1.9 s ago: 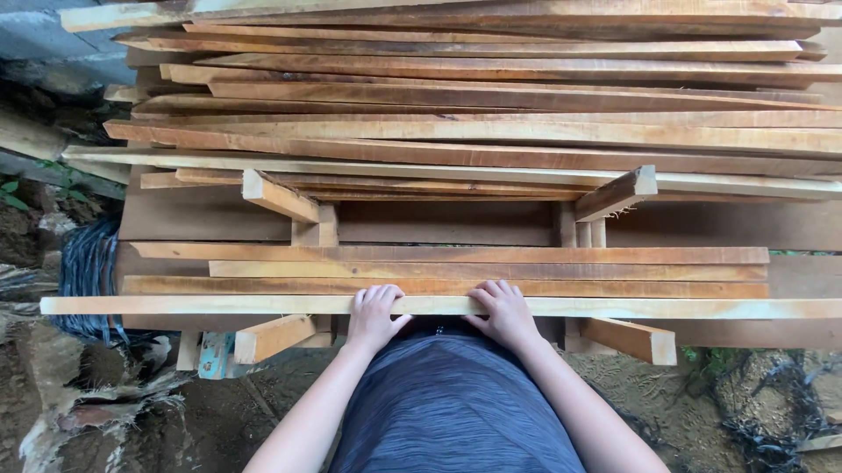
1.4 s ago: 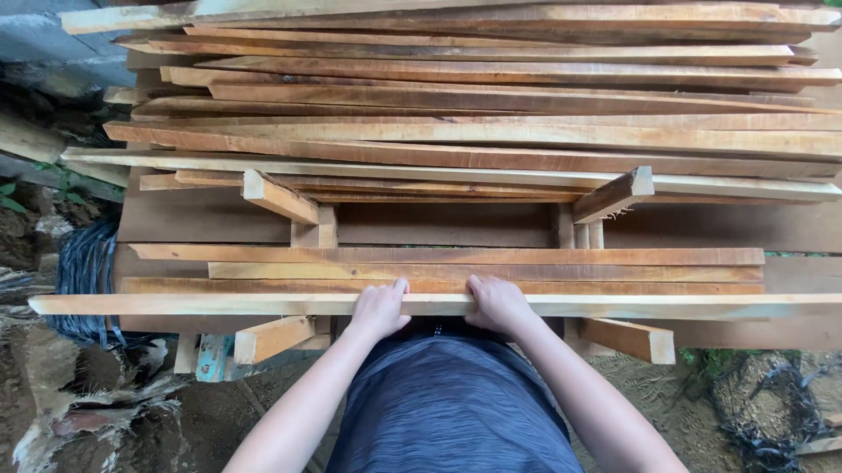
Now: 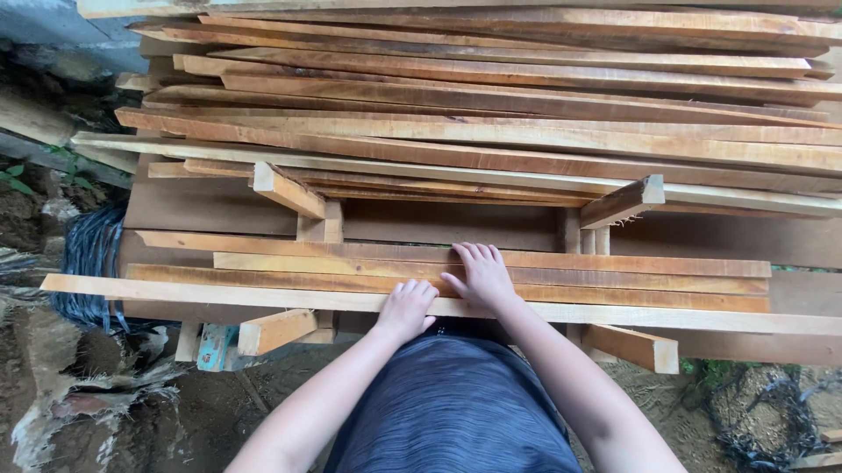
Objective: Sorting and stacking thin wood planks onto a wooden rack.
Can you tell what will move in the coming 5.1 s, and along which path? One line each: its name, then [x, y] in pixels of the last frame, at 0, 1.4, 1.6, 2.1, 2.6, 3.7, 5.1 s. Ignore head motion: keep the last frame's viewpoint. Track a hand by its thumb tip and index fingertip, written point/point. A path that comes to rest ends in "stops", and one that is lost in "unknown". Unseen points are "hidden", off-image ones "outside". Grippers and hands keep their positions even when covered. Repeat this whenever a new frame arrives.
long cream plank with dark stain: [460, 175] [460, 175] [460, 175] [460, 175] [460, 175] [446, 178] [448, 290]
pair of tan and orange planks: [476, 148] [461, 156] [462, 156] [457, 156] [461, 112] [500, 68] [500, 68]
left hand: [431, 321]/[431, 297] [391, 170]/[383, 131] [390, 168]/[384, 133] [387, 171]/[379, 138] [388, 120]/[379, 85] [401, 188]/[394, 169] [399, 296]/[394, 279]
right hand: [445, 277]/[454, 246] [510, 173]/[526, 131] [510, 174]/[526, 135] [514, 173]/[521, 146] [520, 131]/[531, 105] [491, 198]/[495, 173] [486, 298]/[491, 284]

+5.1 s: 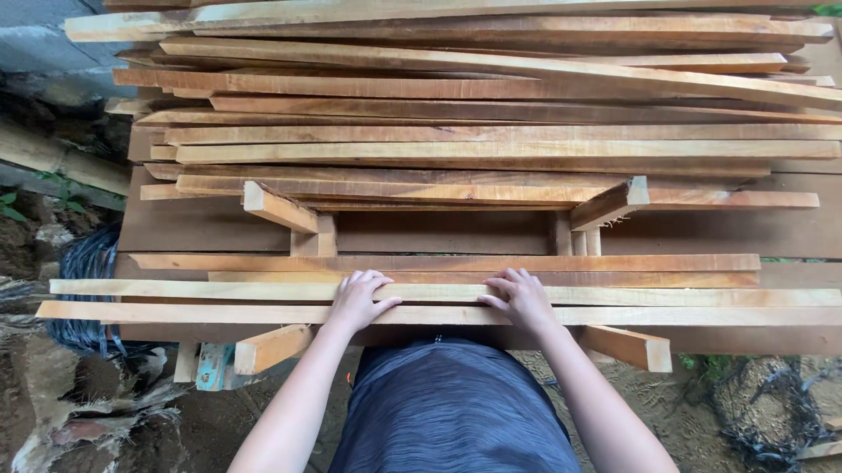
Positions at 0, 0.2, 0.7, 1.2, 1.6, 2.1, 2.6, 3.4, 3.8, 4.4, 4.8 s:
left hand: [397, 302]/[391, 285] [397, 308]/[391, 287] [400, 309]/[391, 287] [397, 314]/[389, 295] [397, 314]/[393, 284] [397, 313]/[395, 283] [395, 314]/[393, 286] [397, 311]/[398, 286] [397, 310]/[398, 287] [405, 328]/[400, 282] [410, 310]/[401, 279]
right hand: [483, 299]/[486, 285] [483, 302]/[487, 287] [481, 304]/[491, 287] [468, 306]/[486, 296] [462, 303]/[475, 284] [460, 303]/[471, 284] [459, 300]/[468, 287] [451, 301]/[461, 283] [448, 302]/[466, 285] [446, 308]/[454, 280] [450, 304]/[464, 284]

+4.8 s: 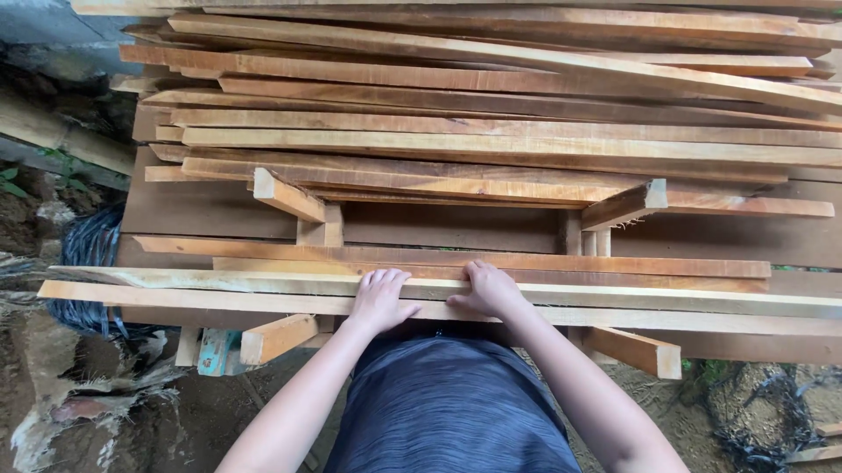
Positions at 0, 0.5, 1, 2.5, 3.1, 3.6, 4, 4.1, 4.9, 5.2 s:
left hand: [415, 308]/[406, 276] [418, 299]/[419, 277] [429, 327]/[428, 283] [432, 322]/[427, 278] [435, 312]/[427, 289] [432, 313]/[426, 280] [426, 319]/[421, 276] [425, 319]/[421, 278] [439, 301]/[424, 284] [429, 160]/[426, 157]
right hand: [455, 303]/[469, 283] [466, 302]/[473, 282] [465, 304]/[475, 283] [459, 305]/[461, 279] [463, 308]/[468, 289] [459, 300]/[460, 281] [458, 290]/[462, 274] [457, 287]/[462, 267] [448, 257]/[463, 251] [462, 104]/[467, 100]

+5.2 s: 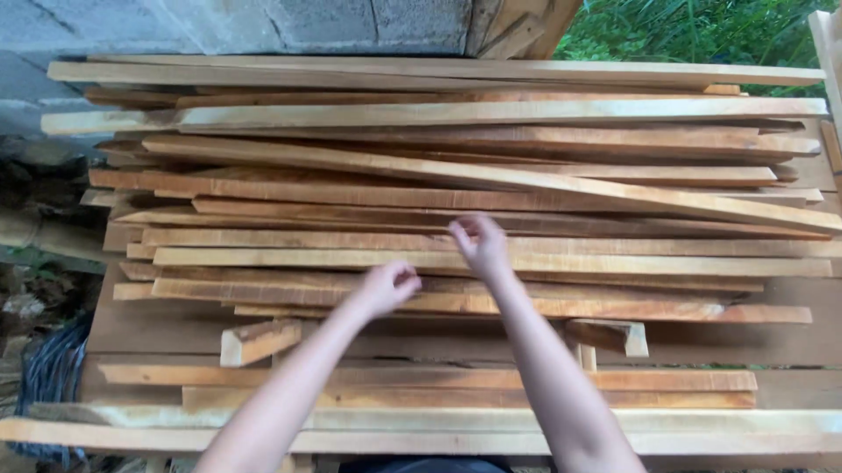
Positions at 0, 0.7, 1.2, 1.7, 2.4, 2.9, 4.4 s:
long whitish plank with brown band: [441, 113] [419, 141] [462, 235] stops
long pale yellowish plank: [454, 66] [454, 66] [454, 66] [426, 68] [412, 66] [412, 116] [426, 418]
long pale pinkish plank: [428, 83] [428, 83] [428, 83] [410, 85] [407, 81] [409, 137] [452, 282]
left hand: [418, 283]/[415, 276] [344, 158]/[341, 141] [344, 184]/[335, 172] [370, 99]/[365, 64] [371, 96]/[371, 63] [373, 166]/[374, 128] [393, 401]/[375, 394]
right hand: [451, 227]/[456, 222] [520, 161]/[525, 139] [520, 186]/[526, 165] [450, 96]/[453, 78] [447, 96]/[456, 69] [452, 148]/[464, 123] [474, 406]/[488, 401]

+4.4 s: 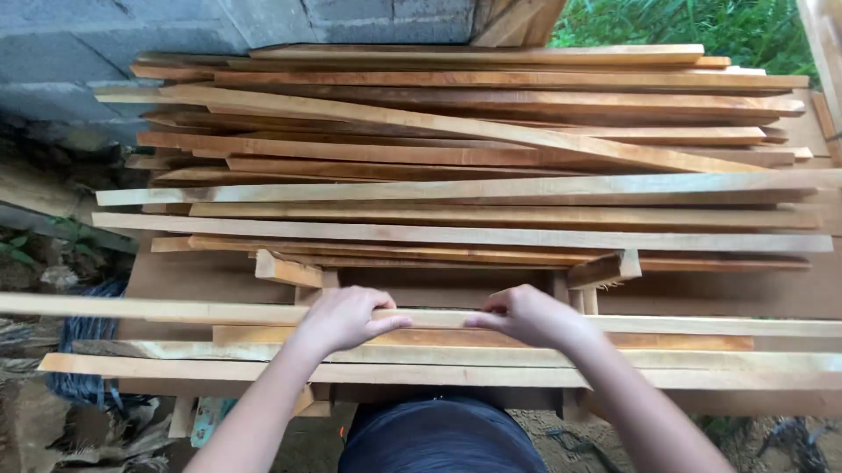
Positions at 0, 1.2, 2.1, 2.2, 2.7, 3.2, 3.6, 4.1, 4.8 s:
long pale yellowish plank: [434, 318] [453, 334] [456, 336] [455, 334] stops
left hand: [403, 323]/[387, 323] [403, 363]/[388, 320] [428, 383]/[431, 361] [428, 383]/[431, 361] [426, 382]/[428, 359] [426, 381]/[430, 358] [434, 382]/[432, 347] [438, 366]/[422, 313] [425, 358]/[422, 308]
right hand: [476, 327]/[490, 329] [441, 340]/[449, 324] [441, 339]/[457, 326] [441, 344]/[454, 330] [449, 342]/[450, 329] [442, 339]/[442, 325] [439, 340]/[443, 324] [439, 343]/[446, 325] [439, 350]/[444, 333]

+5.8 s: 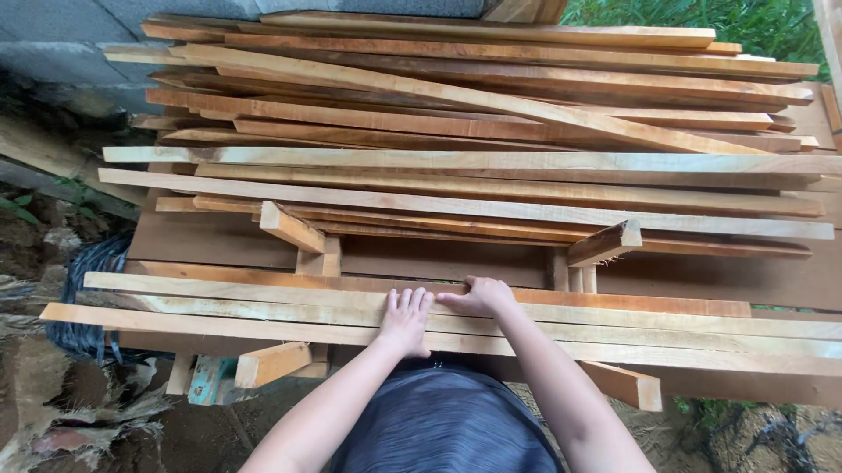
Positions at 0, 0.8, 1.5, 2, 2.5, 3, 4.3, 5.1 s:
long pale pinkish plank: [464, 206] [464, 206] [449, 210] [444, 232] [441, 277] [452, 280] [444, 284] [441, 333]
left hand: [423, 356]/[427, 294] [410, 243]/[403, 223] [376, 217]/[369, 208] [375, 239]/[365, 219] [383, 284]/[385, 263] [389, 293]/[384, 268] [406, 298]/[399, 273] [391, 340]/[389, 320]
right hand: [440, 299]/[465, 292] [501, 216]/[511, 191] [515, 224]/[516, 209] [541, 241]/[560, 233] [497, 286]/[508, 275] [491, 291]/[506, 274] [469, 297]/[475, 274] [472, 349]/[472, 327]

